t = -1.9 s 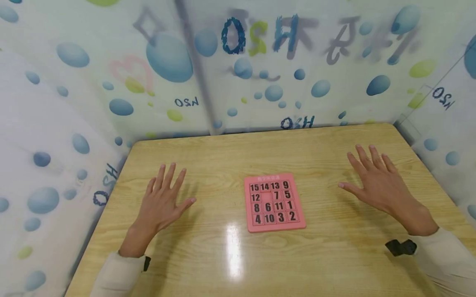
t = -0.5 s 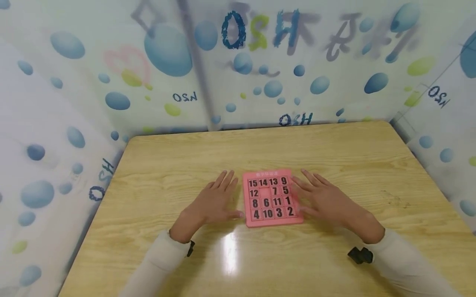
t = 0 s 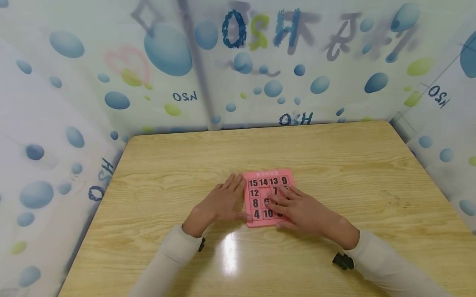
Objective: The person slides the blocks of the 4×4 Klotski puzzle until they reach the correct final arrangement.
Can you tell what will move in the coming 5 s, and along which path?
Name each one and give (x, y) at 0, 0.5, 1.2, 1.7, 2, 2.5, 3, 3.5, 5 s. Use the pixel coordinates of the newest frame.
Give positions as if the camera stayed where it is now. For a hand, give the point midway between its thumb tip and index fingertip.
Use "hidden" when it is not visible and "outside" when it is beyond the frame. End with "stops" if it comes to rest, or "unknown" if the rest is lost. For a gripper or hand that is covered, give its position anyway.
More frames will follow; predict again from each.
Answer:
pink number 6 tile: (266, 203) (266, 202) (266, 198) (265, 193) stops
pink number 10 tile: (268, 214) (268, 214) (268, 214) (268, 214) (268, 214) (268, 214) (267, 213) (268, 213) (266, 203)
right hand: (267, 215) (265, 215) (264, 210) (264, 206) (263, 203) (264, 208) (267, 229) (268, 229) (266, 218)

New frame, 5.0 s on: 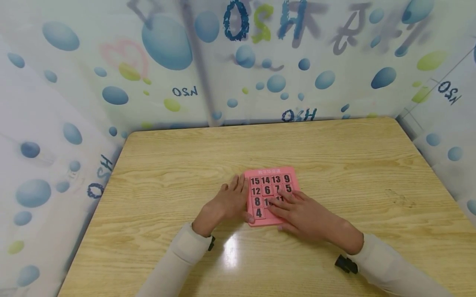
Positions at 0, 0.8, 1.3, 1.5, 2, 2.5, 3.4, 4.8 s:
pink number 4 tile: (259, 213) (259, 213) (259, 212) (259, 212) (264, 212) (270, 212) (270, 212) (262, 213)
right hand: (268, 218) (263, 221) (256, 228) (257, 228) unknown

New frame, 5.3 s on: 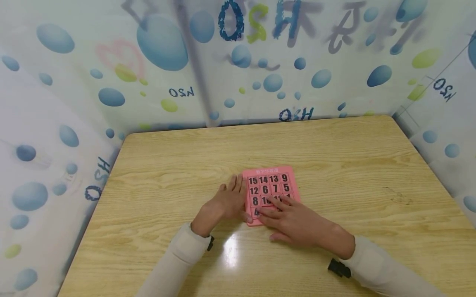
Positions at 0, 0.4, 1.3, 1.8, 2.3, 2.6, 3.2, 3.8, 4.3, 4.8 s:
right hand: (260, 227) (274, 224) (276, 227) (272, 227) (269, 228) (269, 228) (280, 224) (291, 223) (289, 225) (286, 226)

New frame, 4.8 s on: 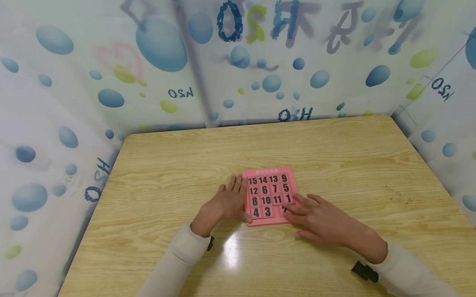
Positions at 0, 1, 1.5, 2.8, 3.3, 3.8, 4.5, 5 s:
right hand: (285, 226) (279, 227) (283, 225) (285, 225) (282, 225) (288, 223) (291, 222) (275, 225)

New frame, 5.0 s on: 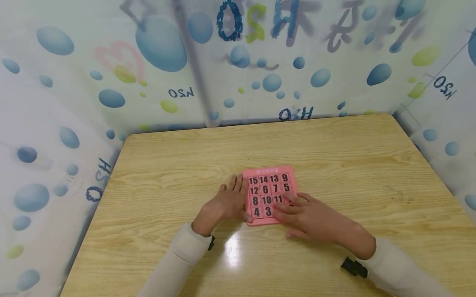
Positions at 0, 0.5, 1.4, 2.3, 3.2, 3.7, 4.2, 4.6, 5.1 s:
pink number 4 tile: (257, 212) (257, 212) (257, 212) (263, 212) hidden hidden hidden (268, 213) (268, 213)
pink number 3 tile: (269, 211) (270, 211) (280, 211) (279, 210) hidden hidden hidden hidden hidden
pink number 8 tile: (255, 201) (255, 201) (255, 201) (255, 201) (255, 202) (256, 207) (257, 212) stops
right hand: (276, 225) (273, 227) (282, 225) (265, 229) (255, 214) (255, 220) (256, 226) (253, 211) (252, 204)

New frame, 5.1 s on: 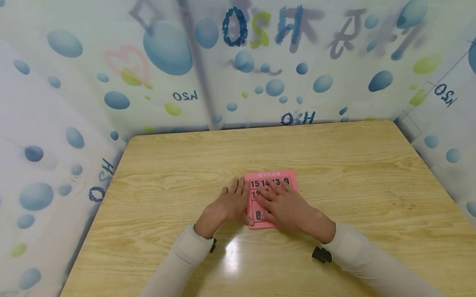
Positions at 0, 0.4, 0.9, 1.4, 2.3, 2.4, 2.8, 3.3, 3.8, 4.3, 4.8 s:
pink number 15 tile: (254, 184) (254, 184) (254, 184) (254, 184) (255, 184) (255, 185) (255, 188) (256, 192) stops
right hand: (254, 206) (255, 211) (256, 216) (255, 215) (251, 197) (251, 197) (251, 201) (252, 204) (253, 206) (262, 195) (259, 196)

